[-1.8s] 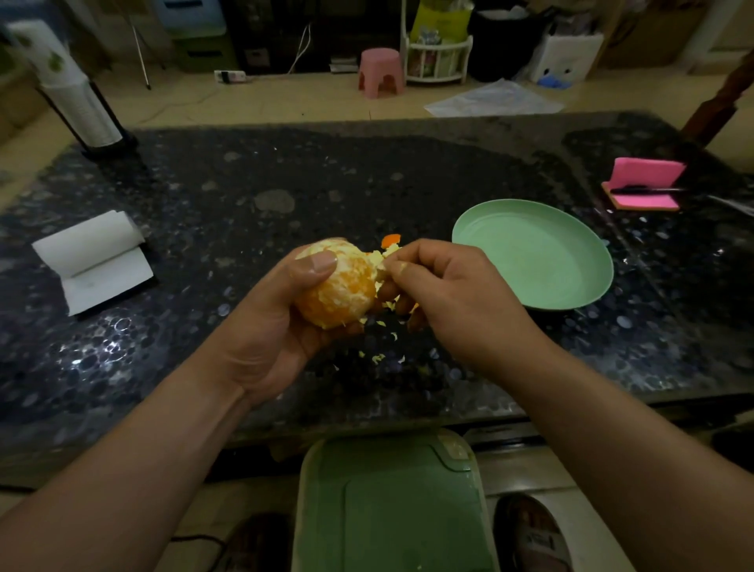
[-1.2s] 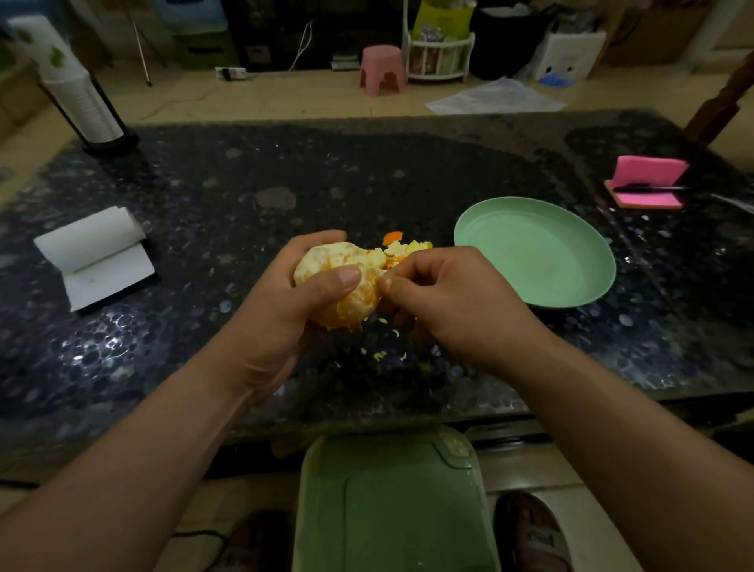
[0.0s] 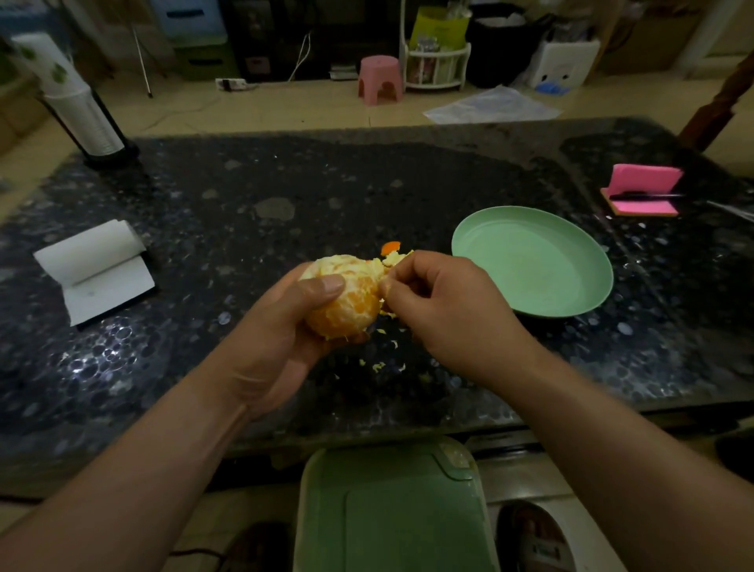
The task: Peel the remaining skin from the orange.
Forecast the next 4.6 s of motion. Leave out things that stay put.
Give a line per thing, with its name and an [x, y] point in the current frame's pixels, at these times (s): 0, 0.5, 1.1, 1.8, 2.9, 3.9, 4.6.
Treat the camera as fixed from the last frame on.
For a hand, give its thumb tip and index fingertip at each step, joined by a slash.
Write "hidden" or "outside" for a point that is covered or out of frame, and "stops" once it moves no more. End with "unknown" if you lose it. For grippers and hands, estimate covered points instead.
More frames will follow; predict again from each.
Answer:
peeled orange: [339, 296] [330, 289] [324, 289] [333, 289] [338, 276] stops
left hand: [337, 285]/[354, 265] [318, 264]/[349, 260] [313, 259]/[335, 260] [337, 272]/[348, 264] [328, 257]/[333, 250] [346, 266]/[338, 250] [325, 258]/[333, 256]
right hand: [389, 286]/[392, 303] [396, 283]/[400, 300] [392, 309]/[409, 325] [369, 286]/[372, 285] [391, 275]/[376, 276] [372, 287]/[383, 295] [406, 267]/[396, 281]

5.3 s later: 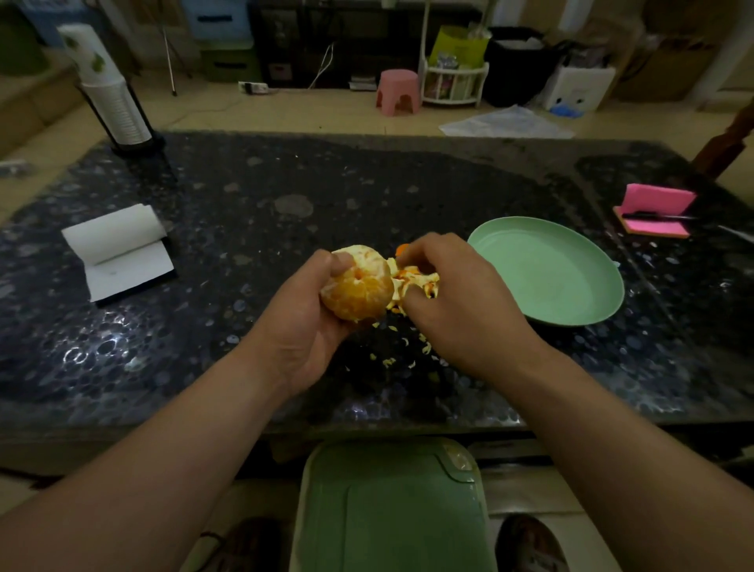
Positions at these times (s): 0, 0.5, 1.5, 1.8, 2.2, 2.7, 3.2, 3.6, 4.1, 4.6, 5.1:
left hand: [348, 263]/[368, 261] [356, 265]/[359, 251] [377, 271]/[357, 241] [376, 259]/[362, 247] [384, 272]/[360, 247] [379, 260]/[367, 248] [371, 258]/[364, 245] [370, 260]/[364, 251] [355, 266]/[368, 261] stops
right hand: [404, 285]/[397, 271] [394, 278]/[396, 282] [403, 286]/[405, 303] [410, 288]/[403, 289] [402, 283]/[404, 294] [414, 276]/[407, 280] [402, 286]/[401, 280] [403, 281]/[408, 287] [411, 280]/[408, 280] [398, 281]/[397, 283] [409, 265]/[406, 271]

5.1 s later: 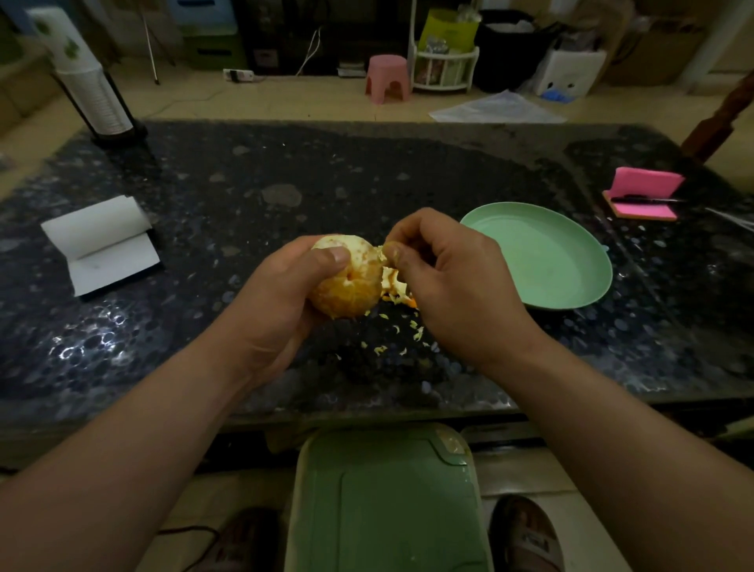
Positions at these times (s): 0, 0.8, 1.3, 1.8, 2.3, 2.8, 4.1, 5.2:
peeled orange: [345, 276] [328, 278] [345, 283] [350, 282] [344, 281] [343, 280] [342, 283] [339, 290]
left hand: [338, 255]/[353, 246] [316, 252]/[337, 252] [347, 262]/[355, 257] [346, 262]/[362, 257] [333, 255]/[356, 251] [332, 252]/[350, 252] [337, 253]/[346, 258] [349, 250]/[343, 265]
right hand: [396, 251]/[394, 257] [398, 276]/[383, 267] [379, 283]/[388, 298] [397, 283]/[409, 295] [401, 276]/[406, 290] [401, 277]/[399, 274] [409, 272]/[400, 271] [388, 280]/[385, 274]

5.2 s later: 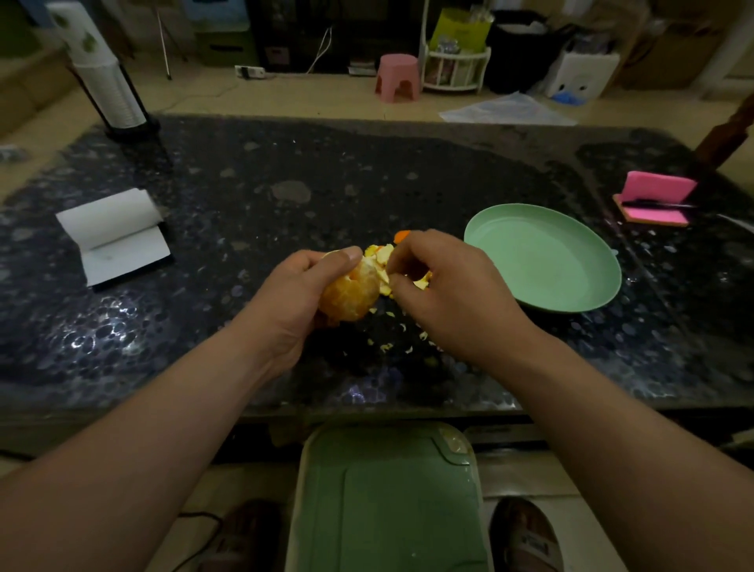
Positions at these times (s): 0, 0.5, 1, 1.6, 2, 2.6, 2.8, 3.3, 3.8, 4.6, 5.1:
peeled orange: [348, 287] [350, 289] [352, 291] [354, 281] [357, 285] [360, 277] [356, 278] [363, 278] [360, 271] [365, 273] [363, 278]
left hand: [359, 247]/[351, 262] [366, 255]/[355, 264] [375, 257]/[363, 263] [355, 245]/[361, 254] [359, 253]/[364, 260] [365, 249]/[364, 251] [374, 256]/[361, 248] [372, 255]/[366, 246] [362, 248]/[362, 241] [366, 250]/[368, 241] [364, 255]/[368, 248]
right hand: [397, 278]/[394, 272] [390, 285]/[392, 288] [389, 289]/[400, 294] [394, 270]/[395, 278] [391, 275]/[398, 283] [397, 276]/[397, 271] [395, 278]/[397, 280] [397, 277]/[409, 284] [410, 268]/[404, 268] [412, 275]/[416, 286] [403, 277]/[409, 286]

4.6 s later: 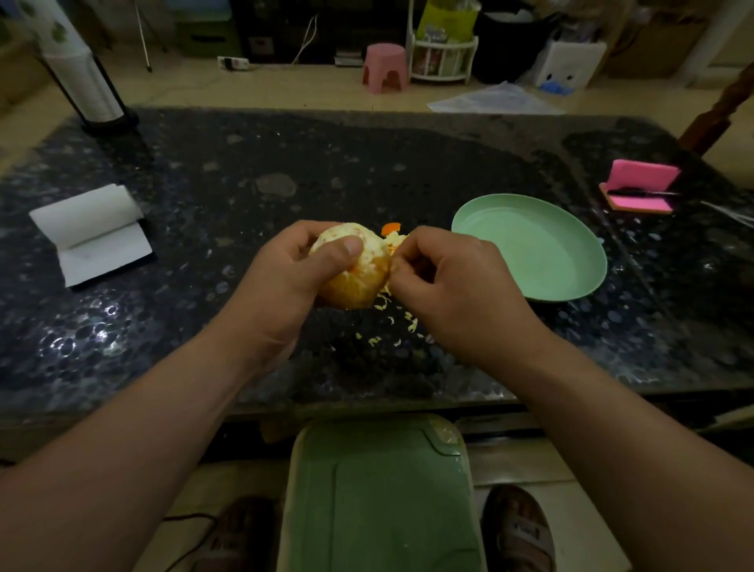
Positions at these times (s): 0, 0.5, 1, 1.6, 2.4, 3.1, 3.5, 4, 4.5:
peeled orange: [350, 265] [348, 271] [349, 270] [349, 271] [348, 272] [347, 271] [350, 278] [350, 278] [335, 273]
left hand: [350, 243]/[352, 233] [347, 247]/[353, 241] [349, 240]/[356, 244] [356, 247]/[354, 237] [342, 241]/[354, 243] [338, 239]/[356, 243] [354, 253]/[356, 248] [343, 249]/[359, 252] [316, 238]/[349, 250]

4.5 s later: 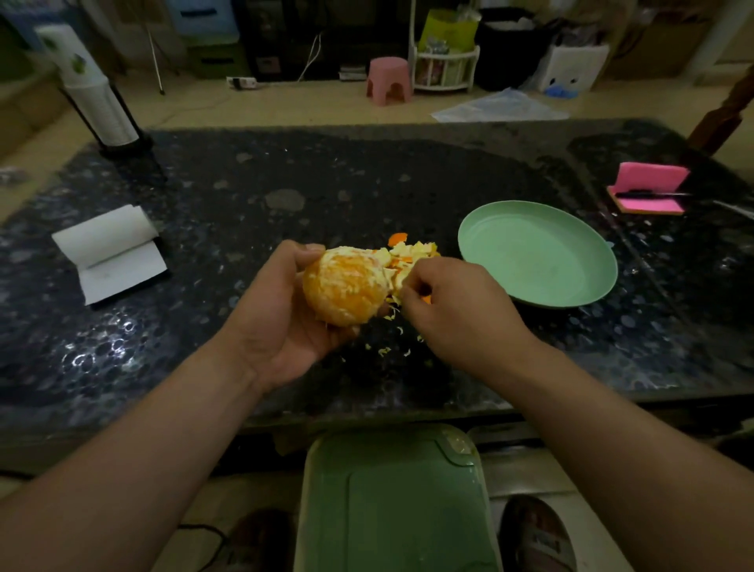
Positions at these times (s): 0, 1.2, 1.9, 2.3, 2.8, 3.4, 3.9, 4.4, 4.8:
left hand: [324, 252]/[357, 262] [328, 251]/[351, 261] [333, 257]/[360, 270] [327, 254]/[368, 271] [317, 246]/[361, 261] [323, 243]/[352, 248] stops
right hand: [406, 289]/[412, 297] [390, 292]/[388, 287] [395, 287]/[399, 291] [402, 283]/[393, 283] [418, 284]/[404, 301] [375, 275]/[382, 281] [384, 281]/[388, 289] [393, 279]/[392, 285] [382, 289]/[387, 277]

